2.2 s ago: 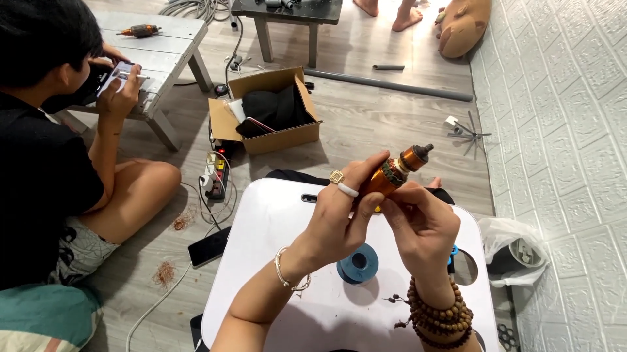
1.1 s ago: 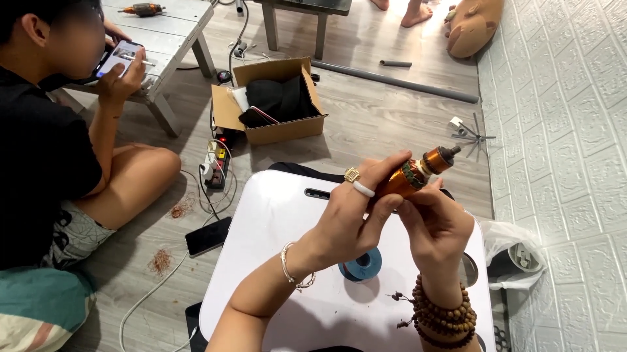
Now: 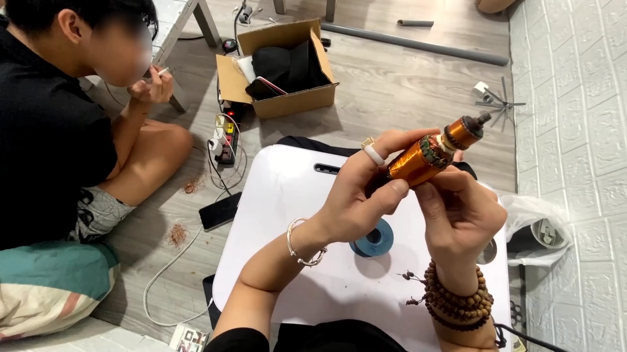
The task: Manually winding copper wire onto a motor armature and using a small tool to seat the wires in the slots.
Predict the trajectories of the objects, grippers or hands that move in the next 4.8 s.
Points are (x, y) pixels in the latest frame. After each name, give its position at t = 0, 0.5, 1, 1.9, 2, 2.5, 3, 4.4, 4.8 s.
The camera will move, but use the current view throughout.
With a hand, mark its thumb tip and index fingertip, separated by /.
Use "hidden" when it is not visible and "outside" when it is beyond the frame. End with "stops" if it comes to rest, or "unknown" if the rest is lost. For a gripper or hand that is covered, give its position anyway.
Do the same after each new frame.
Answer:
thin copper wire strand: hidden hidden hidden hidden hidden hidden (407, 192) (412, 197) (417, 201)
left hand: (401, 191)/(430, 133) (398, 181)/(431, 134) (405, 173)/(429, 123) (400, 190)/(421, 130) (398, 186)/(420, 125) (399, 185)/(428, 132) (398, 190)/(432, 131) (398, 199)/(424, 137) (398, 206)/(427, 140)
right hand: (420, 185)/(423, 180) (422, 186)/(426, 178) (424, 186)/(427, 177) (419, 185)/(421, 179) (419, 184)/(420, 184) (418, 184)/(422, 180) (416, 184)/(421, 179) (420, 198)/(428, 191) (422, 192)/(428, 188)

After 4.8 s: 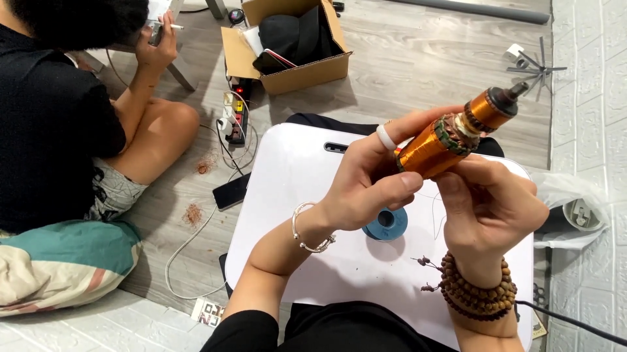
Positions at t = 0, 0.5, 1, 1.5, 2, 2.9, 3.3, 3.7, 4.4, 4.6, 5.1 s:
copper-wound motor armature: (450, 138) (449, 135) (459, 128) (442, 127) (455, 126) (452, 138) (455, 134) (451, 133) stops
thin copper wire strand: (436, 182) (435, 179) (442, 173) hidden hidden (437, 179) (434, 170) (435, 173) (432, 171) stops
left hand: (414, 188)/(449, 112) (416, 181)/(448, 109) (423, 164)/(453, 98) (409, 163)/(438, 112) (422, 149)/(445, 102) (421, 178)/(449, 117) (423, 163)/(447, 104) (423, 167)/(448, 109) (423, 168)/(451, 104) (423, 167)/(445, 105) (425, 164)/(452, 106)
right hand: (443, 172)/(449, 168) (447, 171)/(453, 166) (448, 159)/(454, 155) (436, 158)/(440, 153) (441, 158)/(445, 156) (444, 172)/(458, 163) (441, 162)/(448, 162) (439, 167)/(443, 162) (440, 162)/(445, 161) stops

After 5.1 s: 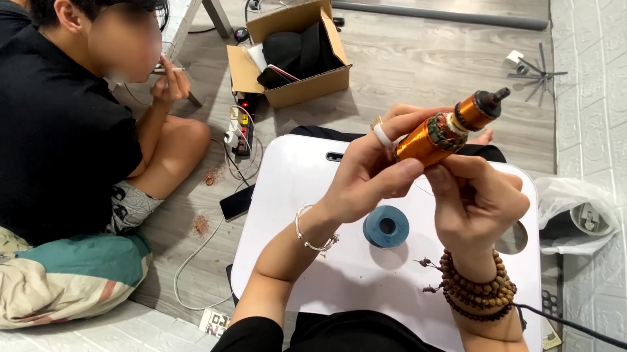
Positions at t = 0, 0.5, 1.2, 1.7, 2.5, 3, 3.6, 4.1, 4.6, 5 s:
left hand: (418, 170)/(441, 113) (405, 160)/(436, 121) (402, 137)/(437, 111) (425, 162)/(435, 111) (412, 140)/(437, 110) (420, 167)/(441, 108) (421, 161)/(442, 107) (403, 149)/(436, 110) (419, 164)/(440, 111) (423, 159)/(436, 108)

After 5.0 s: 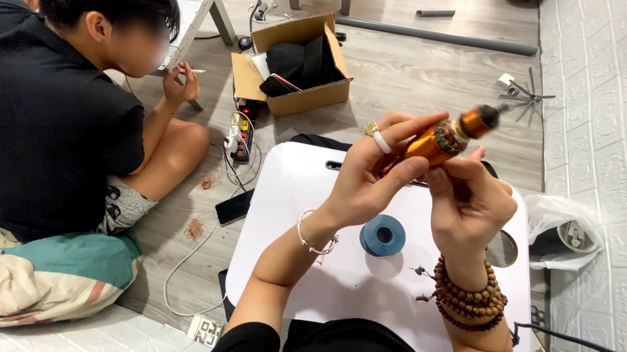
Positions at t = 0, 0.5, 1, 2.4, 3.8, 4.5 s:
left hand: (427, 165)/(442, 116) (409, 154)/(438, 124) (405, 186)/(440, 128) (410, 151)/(446, 123) (420, 163)/(438, 119) (417, 173)/(439, 123)

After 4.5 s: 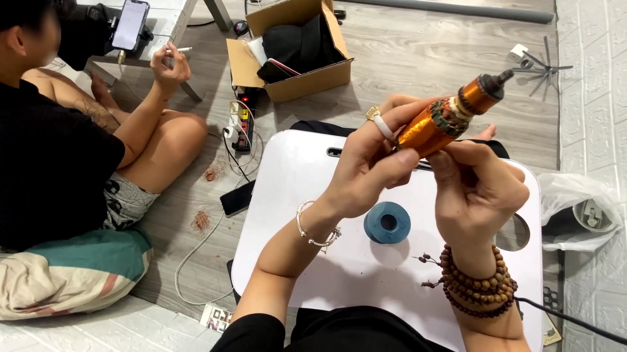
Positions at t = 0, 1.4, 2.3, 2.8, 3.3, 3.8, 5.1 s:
copper-wound motor armature: (443, 120) (424, 121) (375, 125) (353, 111) (366, 115) (401, 124) (408, 126)
thin copper wire strand: hidden hidden (393, 170) (409, 154) hidden hidden hidden
left hand: (416, 159)/(438, 104) (396, 147)/(418, 97) (344, 143)/(362, 102) (323, 129)/(340, 90) (343, 132)/(355, 87) (385, 145)/(391, 100) (389, 149)/(398, 104)
right hand: (435, 150)/(438, 151) (422, 150)/(421, 154) (402, 154)/(395, 162) (421, 139)/(413, 146) (430, 133)/(435, 100) (392, 173)/(390, 148) (388, 163)/(391, 132)

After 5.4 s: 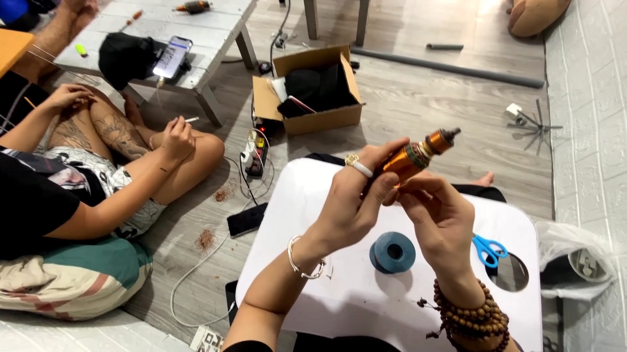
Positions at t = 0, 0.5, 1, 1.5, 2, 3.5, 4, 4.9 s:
copper-wound motor armature: (411, 159) (411, 165) (408, 161) (412, 166) (408, 171) (394, 168) (355, 161) (293, 170)
thin copper wire strand: hidden hidden (412, 201) (414, 198) (414, 198) hidden (414, 172) (412, 162)
left hand: (394, 179)/(404, 140) (387, 176)/(403, 141) (391, 178)/(403, 144) (393, 179)/(407, 141) (386, 183)/(404, 143) (368, 185)/(385, 150) (334, 178)/(347, 140) (266, 190)/(280, 143)
right hand: (400, 196)/(396, 183) (411, 213)/(400, 188) (415, 207)/(417, 196) (417, 204)/(414, 200) (420, 197)/(414, 195) (422, 181)/(418, 177) (425, 171)/(416, 172) (422, 162)/(415, 159)

